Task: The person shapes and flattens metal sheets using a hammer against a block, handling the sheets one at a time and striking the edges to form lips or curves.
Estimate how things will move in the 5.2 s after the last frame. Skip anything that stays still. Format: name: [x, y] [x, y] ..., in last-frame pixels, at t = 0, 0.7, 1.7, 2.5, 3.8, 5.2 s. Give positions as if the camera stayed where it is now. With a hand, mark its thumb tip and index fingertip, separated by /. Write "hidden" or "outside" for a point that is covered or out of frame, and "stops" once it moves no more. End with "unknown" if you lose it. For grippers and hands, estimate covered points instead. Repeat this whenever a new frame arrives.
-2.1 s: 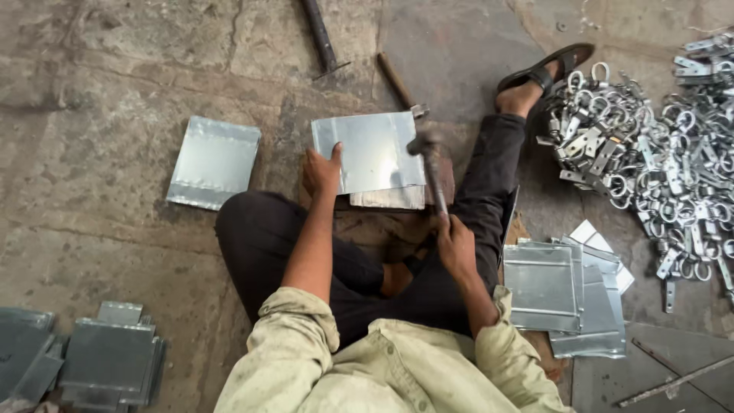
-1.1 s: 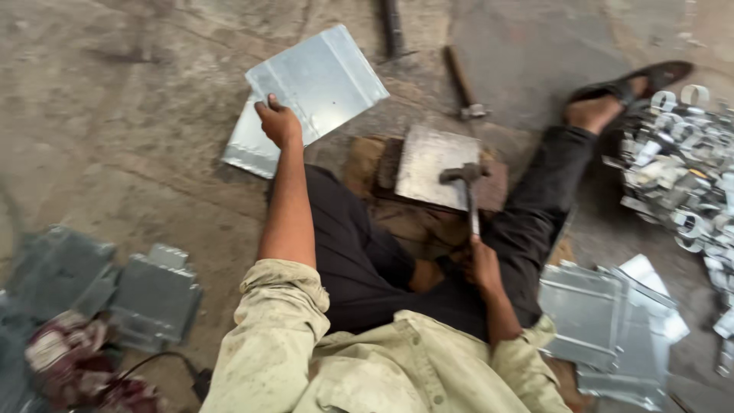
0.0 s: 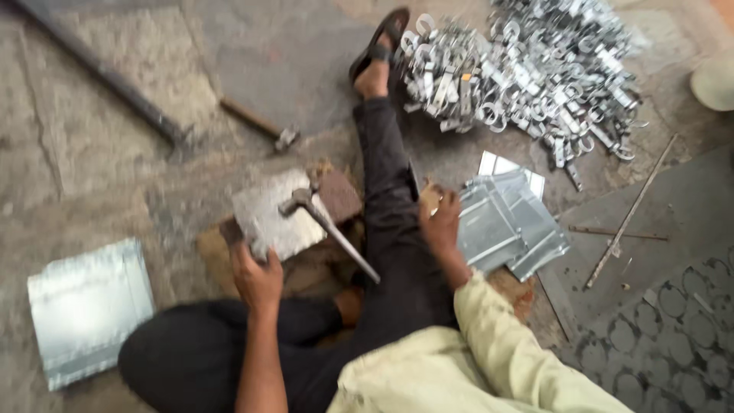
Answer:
galvanized metal sheet: hidden [424, 203] [418, 201] [433, 203] [236, 234] [231, 196]
left hand: [272, 250]/[253, 242] [265, 245]/[252, 239] [261, 252]/[248, 245] [327, 243]/[316, 232] [184, 244]/[181, 235] [170, 209]/[167, 210]
right hand: [419, 204]/[434, 190] [428, 206]/[436, 199] [427, 220]/[428, 204] [452, 210]/[457, 200] [295, 271]/[262, 257] [349, 265]/[357, 266]

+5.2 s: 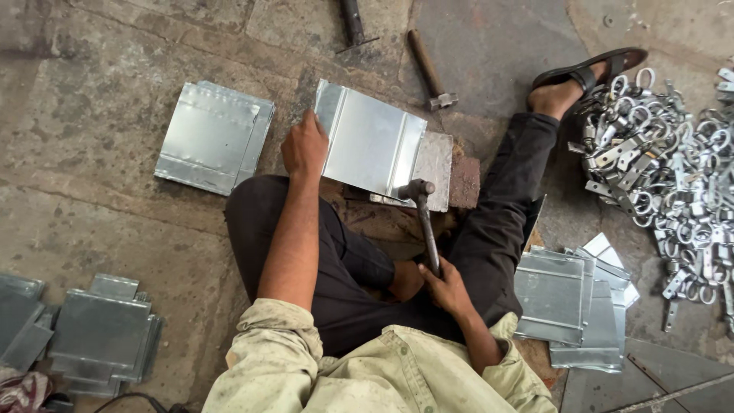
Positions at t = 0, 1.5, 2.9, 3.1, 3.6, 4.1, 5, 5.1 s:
galvanized metal sheet: [366, 140] [370, 146] [373, 148] [370, 149] stops
ball-peen hammer with dark metal handle: [425, 221] [639, 327] [593, 268] [436, 196] [676, 307] [676, 171] [551, 172] [454, 173]
left hand: [317, 118]/[312, 117] [318, 129]/[315, 118] [321, 131]/[318, 123] [319, 134]/[316, 122] stops
right hand: [422, 264]/[426, 270] [546, 264]/[530, 258] [554, 252]/[551, 243] [451, 235]/[452, 236] [594, 272]/[566, 235] [596, 239]/[561, 230] [519, 200]/[501, 202] [480, 198]/[471, 211]

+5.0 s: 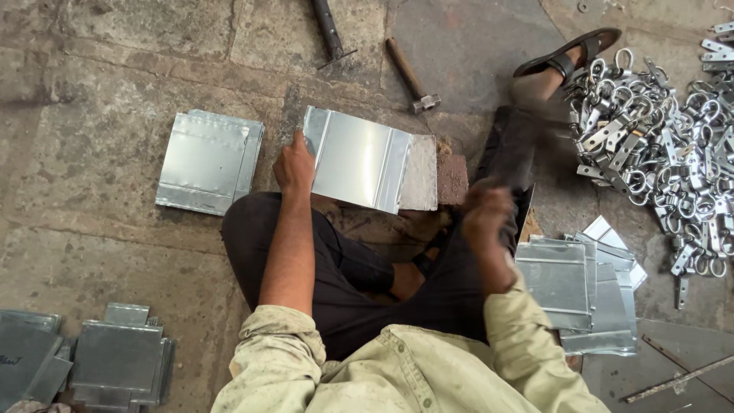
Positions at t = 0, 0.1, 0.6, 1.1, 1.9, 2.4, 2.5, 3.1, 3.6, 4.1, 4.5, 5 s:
galvanized metal sheet: [356, 159] [355, 156] [356, 153] [362, 166] [363, 163] [364, 159] [367, 172] [363, 167] [366, 164] [366, 159] [367, 164] [364, 157]
ball-peen hammer with dark metal handle: [528, 155] [436, 165] [459, 154] [479, 145] [463, 174] [515, 157] [504, 181] [515, 180] [506, 157] [518, 152] [463, 167] [434, 179]
left hand: [303, 144]/[300, 134] [302, 143]/[298, 130] [299, 143]/[293, 129] [309, 148]/[306, 136] [308, 145]/[301, 132] [314, 142]/[308, 135] [319, 150]/[312, 138] [318, 144]/[309, 137] stops
right hand: [498, 185]/[483, 189] [463, 187]/[457, 201] [457, 189]/[449, 201] [468, 197]/[459, 212] [460, 215]/[454, 229] [489, 214]/[496, 199] [482, 209]/[506, 184] [489, 214]/[506, 189] [486, 192]/[497, 172] [495, 199]/[500, 180] [461, 192]/[468, 176] [443, 199]/[448, 186]

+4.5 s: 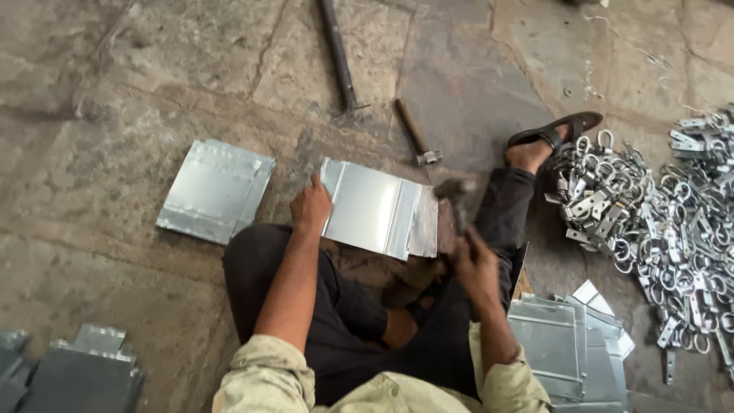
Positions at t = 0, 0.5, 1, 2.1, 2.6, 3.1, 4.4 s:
galvanized metal sheet: [368, 209] [366, 202] [369, 198] [365, 195] [361, 194] [356, 189] [364, 194]
ball-peen hammer with dark metal handle: [461, 213] [435, 223] [452, 231] [567, 239] [560, 225] [492, 209] [486, 205]
left hand: [323, 186]/[312, 174] [321, 186]/[311, 175] [322, 182]/[312, 173] [319, 181]/[306, 169] [315, 182]/[301, 168] [309, 184]/[295, 168] [315, 183]/[305, 165]
right hand: [460, 236]/[466, 222] [443, 242]/[448, 230] [453, 253]/[457, 238] [514, 259]/[511, 245] [534, 263]/[534, 243] [484, 252]/[485, 244] [466, 238]/[472, 221]

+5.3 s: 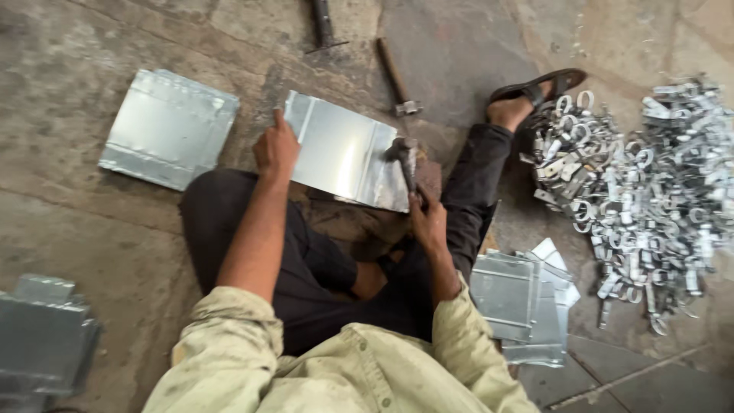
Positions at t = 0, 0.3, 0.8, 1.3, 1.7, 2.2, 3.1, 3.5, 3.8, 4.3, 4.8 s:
galvanized metal sheet: [344, 150] [331, 131] [333, 129] [368, 154] [387, 176] stops
ball-peen hammer with dark metal handle: [408, 172] [418, 182] [424, 205] [429, 208] [440, 211] [441, 217] [446, 219] [445, 219] [441, 216] [436, 214] [434, 211]
left hand: [288, 127]/[274, 107] [282, 122]/[264, 104] [277, 115]/[271, 114] [348, 197]/[337, 192] [364, 234]/[357, 233] [400, 268]/[398, 258] outside/[391, 411] [383, 375]/[390, 346] [349, 260]/[350, 242] [207, 228]/[216, 237] [191, 234]/[210, 236]
right hand: [414, 194]/[418, 181] [422, 212]/[425, 198] [417, 224]/[419, 217] [418, 221]/[419, 214] [431, 223]/[429, 218] [435, 228]/[433, 229] [431, 230]/[432, 227] [430, 235]/[430, 232] [426, 241]/[427, 232] [423, 243]/[427, 228] [421, 244]/[427, 229]

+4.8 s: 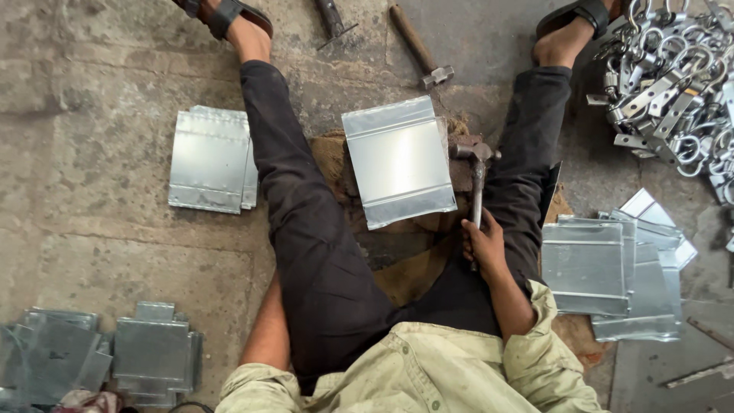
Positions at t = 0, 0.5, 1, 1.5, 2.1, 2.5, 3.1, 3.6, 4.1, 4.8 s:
galvanized metal sheet: [398, 161] [398, 161] [365, 138] [363, 116] [375, 120] [375, 125] [373, 120] stops
ball-peen hammer with dark metal handle: [477, 186] [485, 189] [475, 184] [432, 205] [438, 207] [443, 207] [445, 207] [440, 205] [643, 316] [596, 268]
left hand: [256, 229]/[273, 229] [318, 158]/[308, 155] [340, 135]/[317, 142] [352, 118]/[317, 128] [354, 112]/[329, 127] [356, 116]/[329, 124] [356, 131]/[346, 138] [363, 121]/[336, 129] [366, 122]/[342, 127] [369, 125]/[345, 127]
right hand: [464, 222]/[471, 205] [467, 221]/[469, 219] [462, 227]/[465, 228] [443, 241]/[442, 253] [440, 235]/[436, 239] [439, 239]/[442, 243] [439, 235]/[443, 241] [445, 230]/[441, 240] [561, 255]/[530, 248] [526, 260]/[515, 235]

